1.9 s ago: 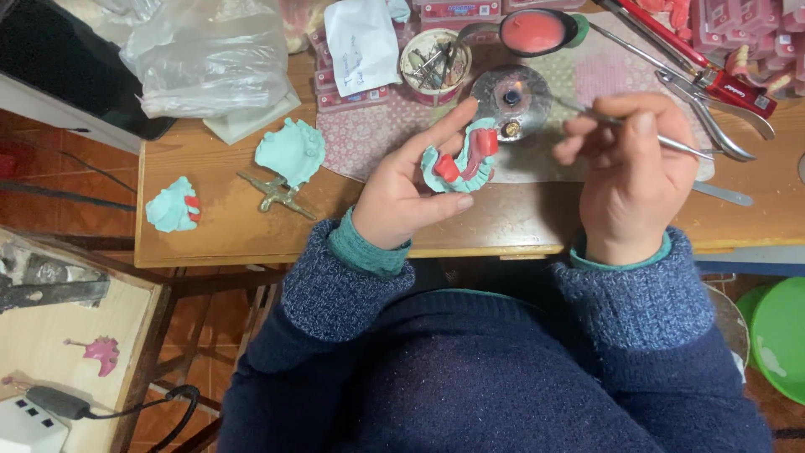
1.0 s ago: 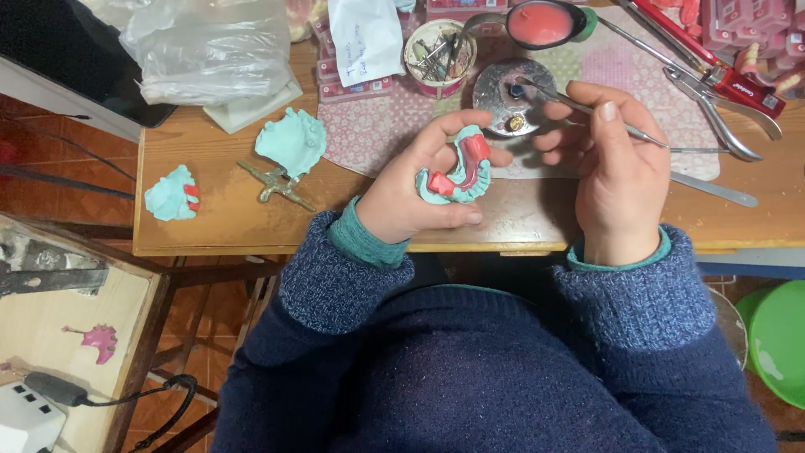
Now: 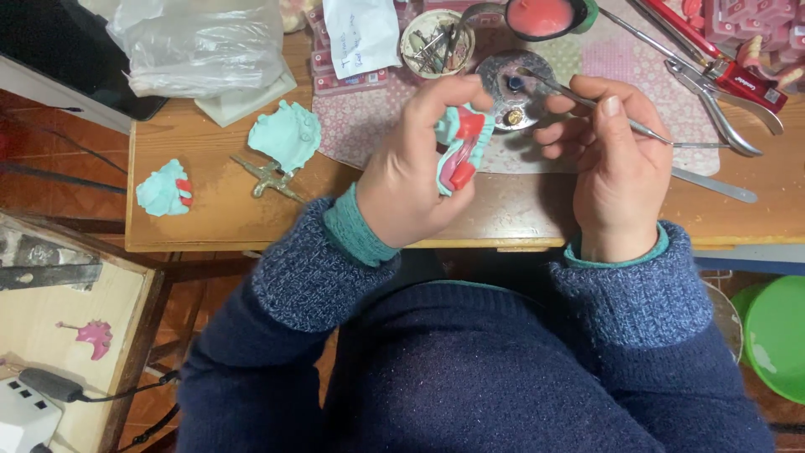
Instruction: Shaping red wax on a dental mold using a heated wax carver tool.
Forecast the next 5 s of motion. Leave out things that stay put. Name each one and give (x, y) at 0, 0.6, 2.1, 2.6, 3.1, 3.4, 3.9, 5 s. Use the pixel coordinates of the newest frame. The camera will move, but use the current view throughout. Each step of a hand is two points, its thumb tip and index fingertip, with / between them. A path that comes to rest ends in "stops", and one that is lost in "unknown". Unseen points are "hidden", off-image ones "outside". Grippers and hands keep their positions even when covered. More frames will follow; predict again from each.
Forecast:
teal dental mold with red wax: (463, 147) (476, 113) (469, 100) stops
metal wax carver: (595, 106) (594, 108) (594, 109) (596, 108) (595, 107) (594, 108) (594, 107) (550, 158)
left hand: (470, 168)/(460, 89) (474, 135)/(475, 51) (470, 121)/(472, 29) (468, 117)/(468, 36) (470, 115)/(469, 39) (471, 117)/(469, 40) (465, 117)/(467, 40) (475, 127)/(468, 40)
right hand: (613, 99)/(583, 85) (614, 99)/(581, 87) (616, 100)/(584, 96) (619, 98)/(584, 94) (617, 99)/(584, 94) (616, 99)/(584, 93) (615, 99)/(583, 95) (569, 169)/(539, 158)

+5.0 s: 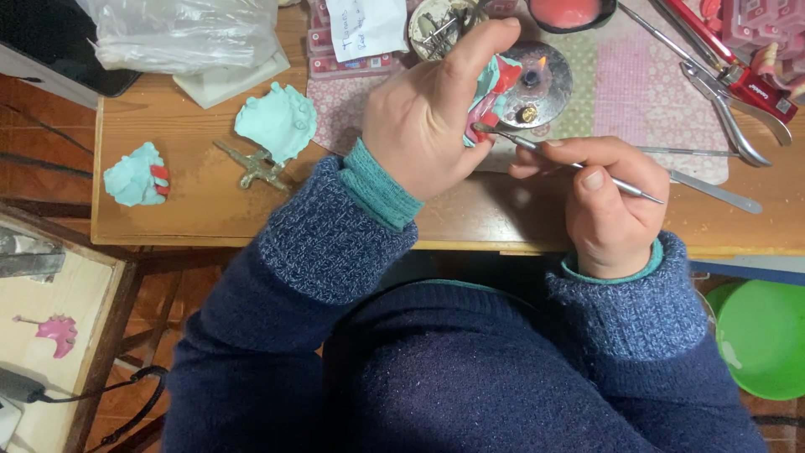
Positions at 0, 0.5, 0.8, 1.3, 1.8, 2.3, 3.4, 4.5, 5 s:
metal wax carver: (569, 162) (563, 166) (561, 168) (571, 158) (572, 167) (572, 162) (570, 170) (646, 113) (668, 52)
left hand: (490, 125)/(498, 32) (486, 124)/(489, 34) (487, 126)/(489, 38) (490, 123)/(490, 39) (487, 121)/(487, 39) (489, 118)/(479, 36) (489, 122)/(481, 41) (482, 118)/(483, 36) (487, 116)/(496, 31)
right hand: (590, 175)/(556, 162) (584, 176)/(551, 164) (580, 178)/(549, 166) (588, 167)/(557, 157) (587, 174)/(557, 155) (582, 174)/(555, 154) (574, 175)/(552, 156) (662, 113)/(628, 104) (699, 48)/(666, 43)

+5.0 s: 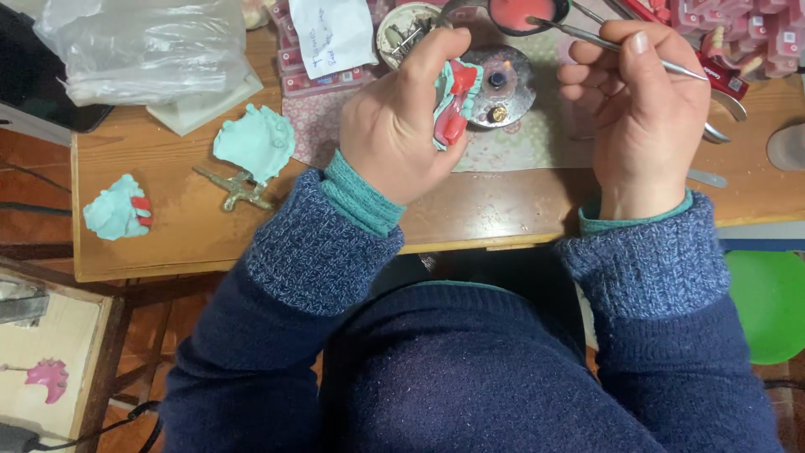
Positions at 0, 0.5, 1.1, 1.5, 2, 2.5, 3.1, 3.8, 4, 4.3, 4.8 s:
teal dental mold with red wax: (455, 103) (456, 100) (456, 101) (458, 99) (455, 98) (453, 97) (454, 97) (452, 96) (452, 95) (450, 89) (453, 85)
metal wax carver: (616, 48) (616, 51) (585, 85) (554, 125) (539, 154) (539, 148) (538, 164) (548, 153) (564, 141) (624, 57) (660, 80)
left hand: (453, 121)/(448, 42) (459, 116)/(448, 38) (458, 112)/(448, 39) (461, 115)/(447, 41) (458, 124)/(444, 41) (455, 116)/(442, 39) (456, 117)/(440, 40) (455, 117)/(439, 37) (456, 115)/(438, 35) (456, 114)/(430, 23) (464, 126)/(424, 12)
right hand: (644, 42)/(614, 40) (645, 46)/(617, 42) (612, 78)/(581, 74) (571, 134)/(539, 131) (562, 154)/(534, 150) (544, 155)/(520, 142) (543, 162)/(519, 145) (552, 165)/(527, 149) (578, 141)/(548, 126) (631, 49)/(617, 41) (657, 75)/(637, 49)

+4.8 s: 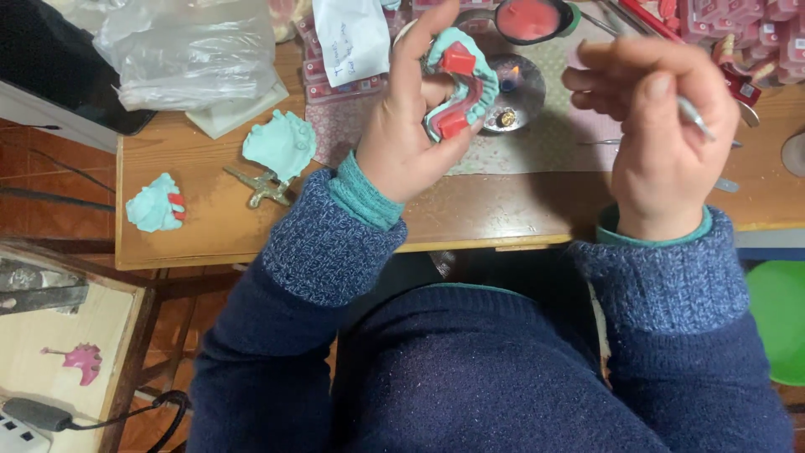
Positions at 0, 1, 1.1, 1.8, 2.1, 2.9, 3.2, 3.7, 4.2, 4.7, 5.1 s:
teal dental mold with red wax: (462, 86) (497, 158) (495, 156) (459, 148) (465, 131) (461, 102) stops
metal wax carver: (654, 78) (587, 105) (587, 102) (585, 125) (582, 101) (574, 109) stops
left hand: (472, 125)/(435, 18) (471, 193)/(458, 100) (472, 189)/(457, 98) (453, 159)/(458, 103) (463, 142)/(467, 86) (457, 125)/(466, 61) (457, 128)/(463, 61) (465, 132)/(460, 69) (458, 130)/(456, 71) stops
right hand: (651, 73)/(632, 51) (528, 193)/(579, 126) (521, 193)/(578, 127) (539, 159)/(568, 126) (589, 99)/(574, 80) (587, 98)/(562, 90) (592, 97)/(566, 91) (589, 106)/(565, 107) stops

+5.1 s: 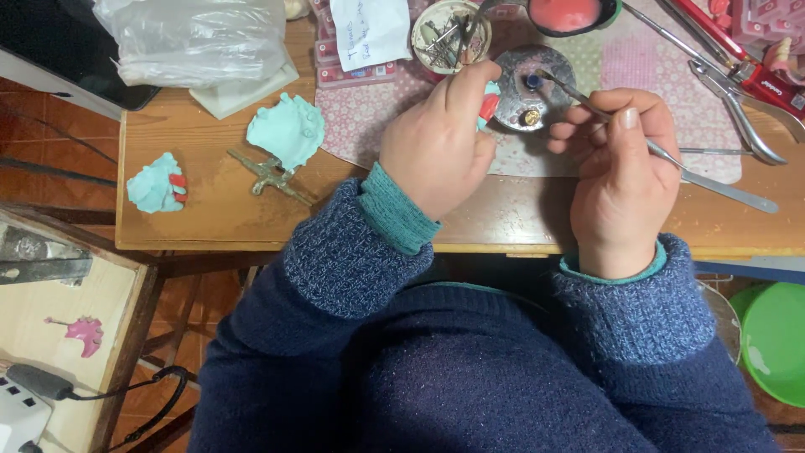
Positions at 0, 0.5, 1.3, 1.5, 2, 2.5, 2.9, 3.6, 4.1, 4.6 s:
metal wax carver: (611, 120) (610, 121) (609, 122) (610, 122) (581, 154) (572, 159) (570, 163) (570, 163) (581, 151) (578, 156)
right hand: (630, 109)/(603, 108) (628, 111)/(603, 109) (627, 111)/(600, 111) (628, 112)/(601, 111) (607, 153)/(573, 140) (586, 161)/(553, 151) (582, 161)/(552, 150) (588, 162)/(559, 153) (597, 157)/(567, 146) (589, 161)/(559, 147)

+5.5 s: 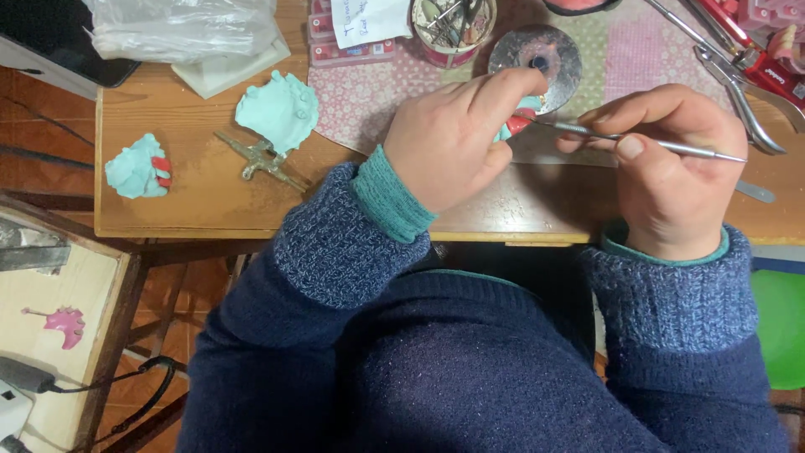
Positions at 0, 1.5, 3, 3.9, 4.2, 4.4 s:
teal dental mold with red wax: (518, 118) (515, 111) (516, 103) (512, 105) stops
metal wax carver: (631, 138) (587, 172) (586, 172) (589, 179) (637, 150) (719, 42)
left hand: (495, 132)/(537, 83) (495, 127)/(531, 76) (497, 124)/(529, 62) (496, 126)/(527, 64) (493, 125)/(525, 62) (497, 125)/(516, 60)
right hand: (630, 137)/(618, 134) (591, 175)/(574, 153) (582, 173)/(569, 152) (584, 176)/(573, 154) (646, 146)/(629, 123) (724, 38)/(707, 22)

